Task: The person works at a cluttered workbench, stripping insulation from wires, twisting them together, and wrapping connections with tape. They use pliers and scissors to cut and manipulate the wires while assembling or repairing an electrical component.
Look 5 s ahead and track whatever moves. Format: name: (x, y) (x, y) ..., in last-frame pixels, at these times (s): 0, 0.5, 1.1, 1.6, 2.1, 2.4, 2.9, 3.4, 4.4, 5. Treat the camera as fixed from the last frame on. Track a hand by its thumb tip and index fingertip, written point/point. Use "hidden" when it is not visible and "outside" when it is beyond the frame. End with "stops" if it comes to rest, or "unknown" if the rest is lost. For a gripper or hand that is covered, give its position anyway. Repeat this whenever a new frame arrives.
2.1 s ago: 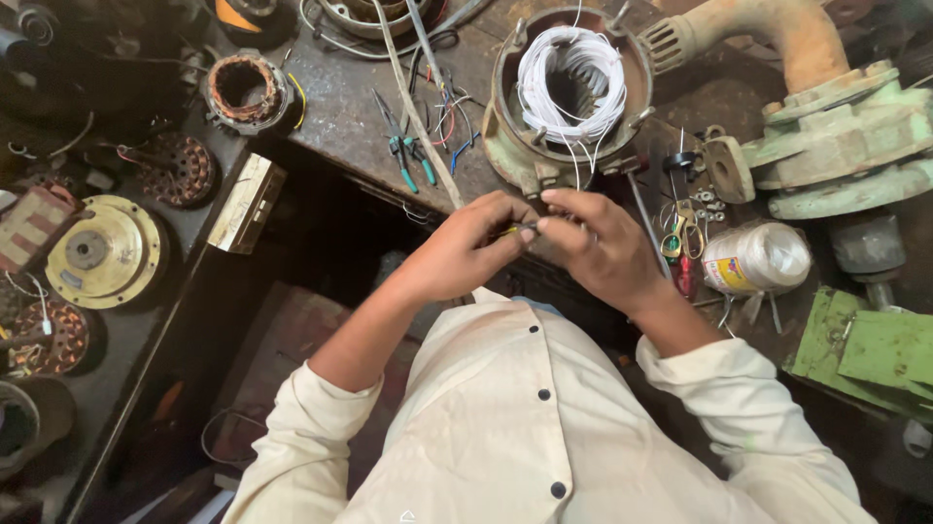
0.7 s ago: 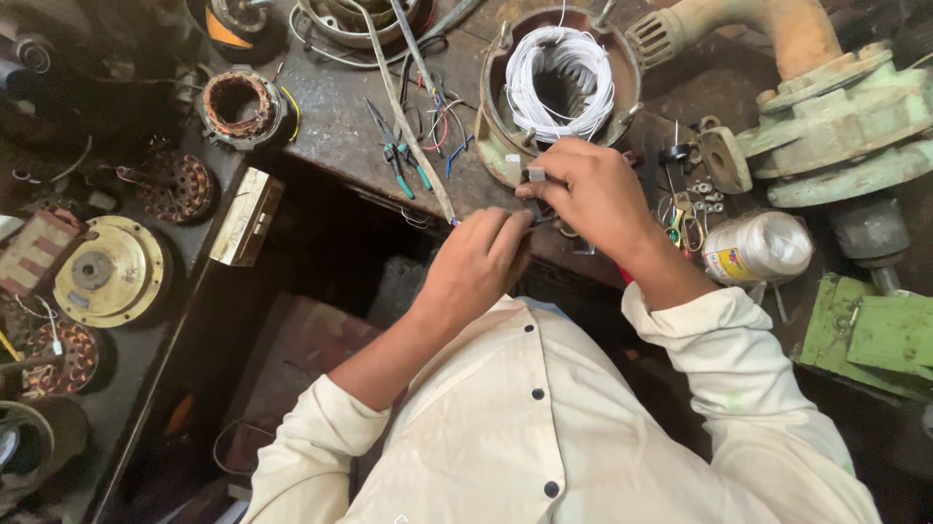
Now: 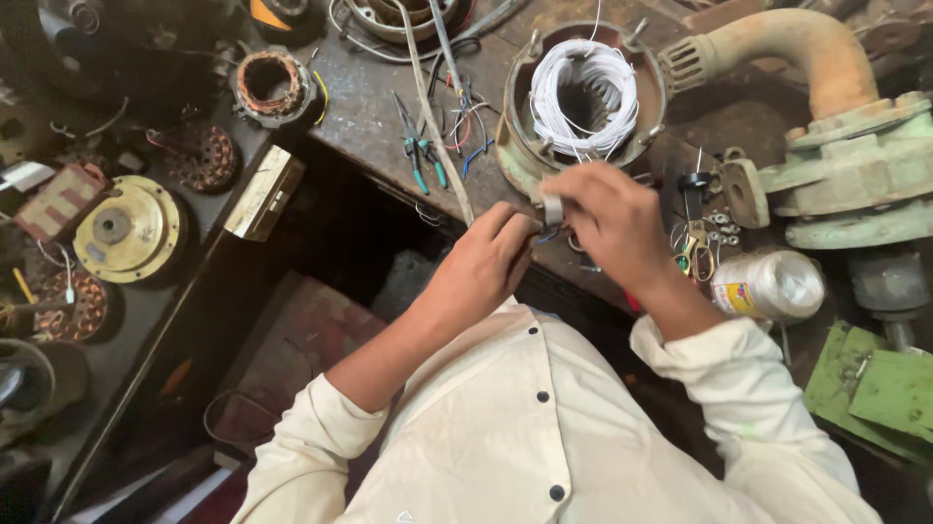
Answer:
grey-black strip of insulating tape: (553, 210) (537, 273) (526, 204) (560, 301) (572, 266) (559, 289) (533, 222) (571, 252) (545, 239) (557, 269)
grey flat cable with coloured wire ends: (453, 178) (460, 185) (461, 214) (470, 209) (465, 203) (466, 201) (453, 201) (468, 203) stops
left hand: (534, 252)/(536, 228) (539, 251)/(545, 235) (544, 272)/(547, 247) (545, 278)/(543, 257) (550, 265)/(545, 246) (541, 258)/(542, 241) (543, 260)/(544, 240) (545, 264)/(545, 245) (541, 261)/(523, 216) (549, 261)/(537, 249)
right hand: (559, 206)/(548, 188) (566, 241)/(560, 233) (539, 218)/(541, 200) (569, 275)/(562, 273) (567, 227)/(564, 210) (563, 270)/(564, 269) (537, 214)/(543, 199) (566, 238)/(566, 230) (566, 260)/(549, 252) (569, 235)/(563, 215)

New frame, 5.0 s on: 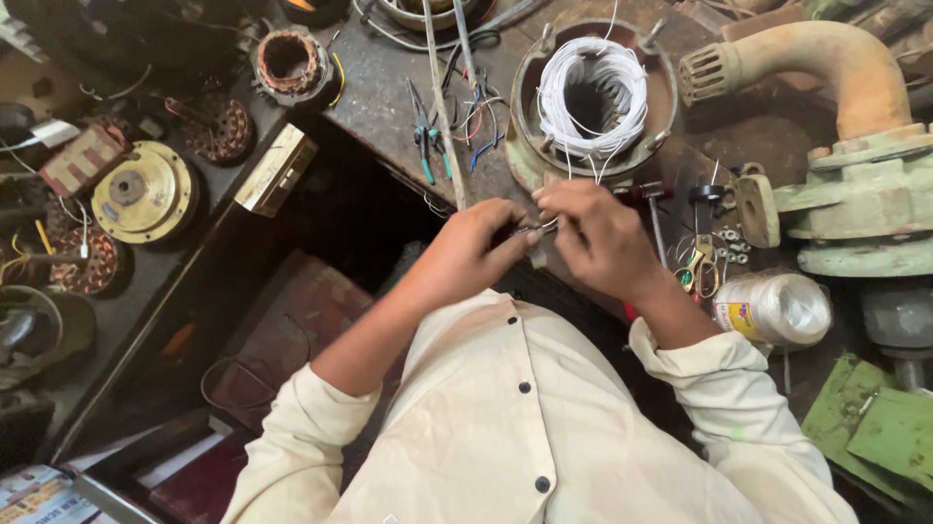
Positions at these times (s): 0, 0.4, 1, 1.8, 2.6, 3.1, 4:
grey-black strip of insulating tape: (538, 247) (527, 243) (512, 204) (529, 217) (533, 216) (532, 212) (526, 245)
grey flat cable with coloured wire ends: (455, 173) (453, 171) (449, 150) (456, 163) (457, 166) (454, 163) (451, 169)
left hand: (534, 242)/(524, 229) (522, 234)/(524, 222) (495, 205)/(500, 194) (515, 217)/(517, 216) (526, 227)/(532, 209) (514, 219)/(516, 189) (517, 227)/(521, 222)
right hand: (554, 215)/(547, 192) (530, 247)/(535, 249) (555, 316)/(544, 313) (543, 226)/(554, 210) (543, 221)/(548, 214) (539, 230)/(547, 227) (539, 264)/(533, 260)

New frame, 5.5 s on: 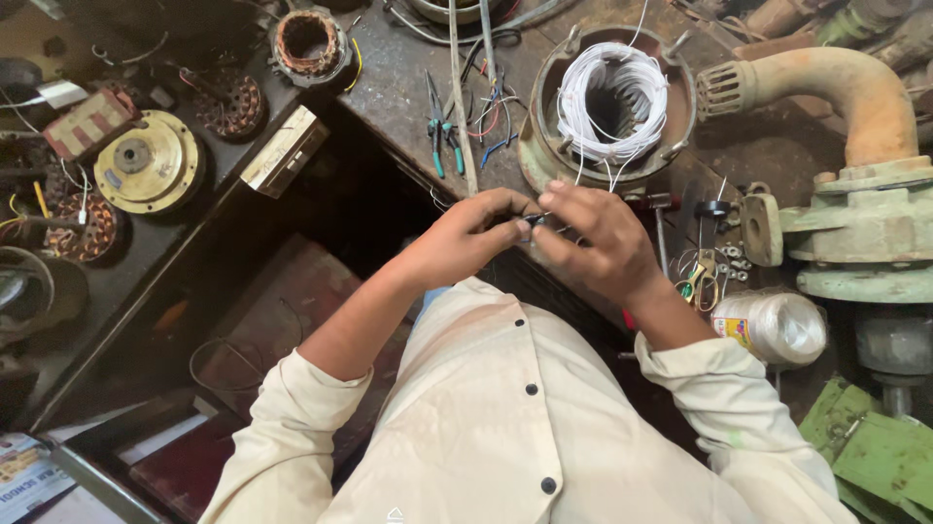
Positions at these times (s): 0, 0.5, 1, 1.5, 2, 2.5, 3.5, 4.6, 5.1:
grey-black strip of insulating tape: (535, 221) (530, 201) (525, 230) (527, 223) (541, 209) (547, 201) (541, 198) (545, 211) (545, 214)
left hand: (530, 229)/(542, 217) (531, 233)/(533, 213) (520, 240)/(517, 223) (523, 233)/(526, 218) (533, 233)/(530, 215) (529, 237)/(532, 215) (535, 235)/(541, 210) (538, 226)/(537, 208) (532, 226)/(534, 210)
right hand: (548, 234)/(546, 231) (533, 193)/(541, 180) (599, 173)/(601, 175) (539, 225)/(537, 224) (552, 201)/(549, 190) (549, 185)/(559, 177) (543, 189)/(549, 179) (574, 204)/(574, 187) (561, 214)/(558, 204)

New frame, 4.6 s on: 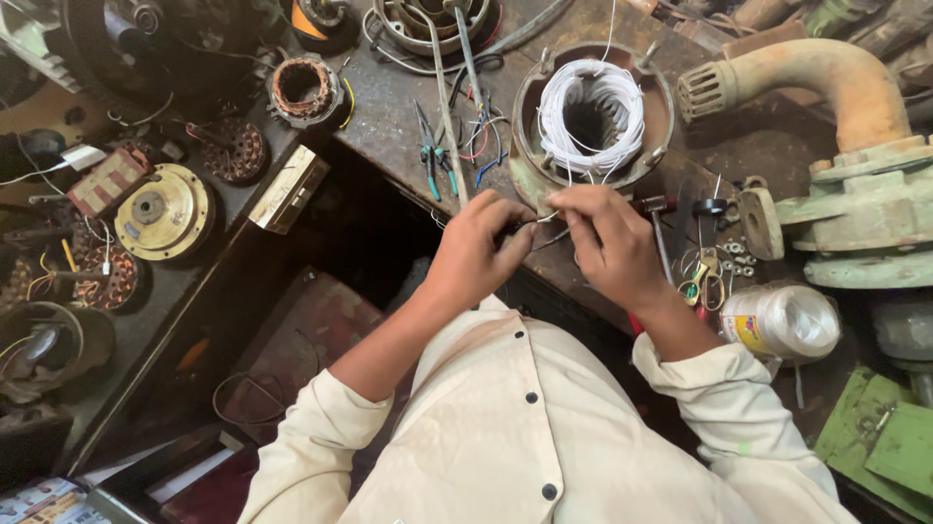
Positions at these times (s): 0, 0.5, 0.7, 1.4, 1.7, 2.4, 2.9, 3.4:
small roll of black electrical tape: hidden hidden hidden hidden hidden (577, 222) (520, 251) (586, 193)
left hand: (526, 234)/(524, 217) (521, 234)/(521, 219) (522, 239)/(530, 217) (531, 215)/(529, 203) (547, 217)/(533, 221) (485, 230)/(478, 209) (508, 245)/(502, 232) (486, 247)/(484, 231)
right hand: (557, 211)/(556, 195) (547, 222)/(542, 212) (537, 210)/(537, 194) (542, 226)/(540, 228) (559, 236)/(556, 252) (571, 242)/(577, 231) (528, 282)/(527, 268) (609, 204)/(596, 174)

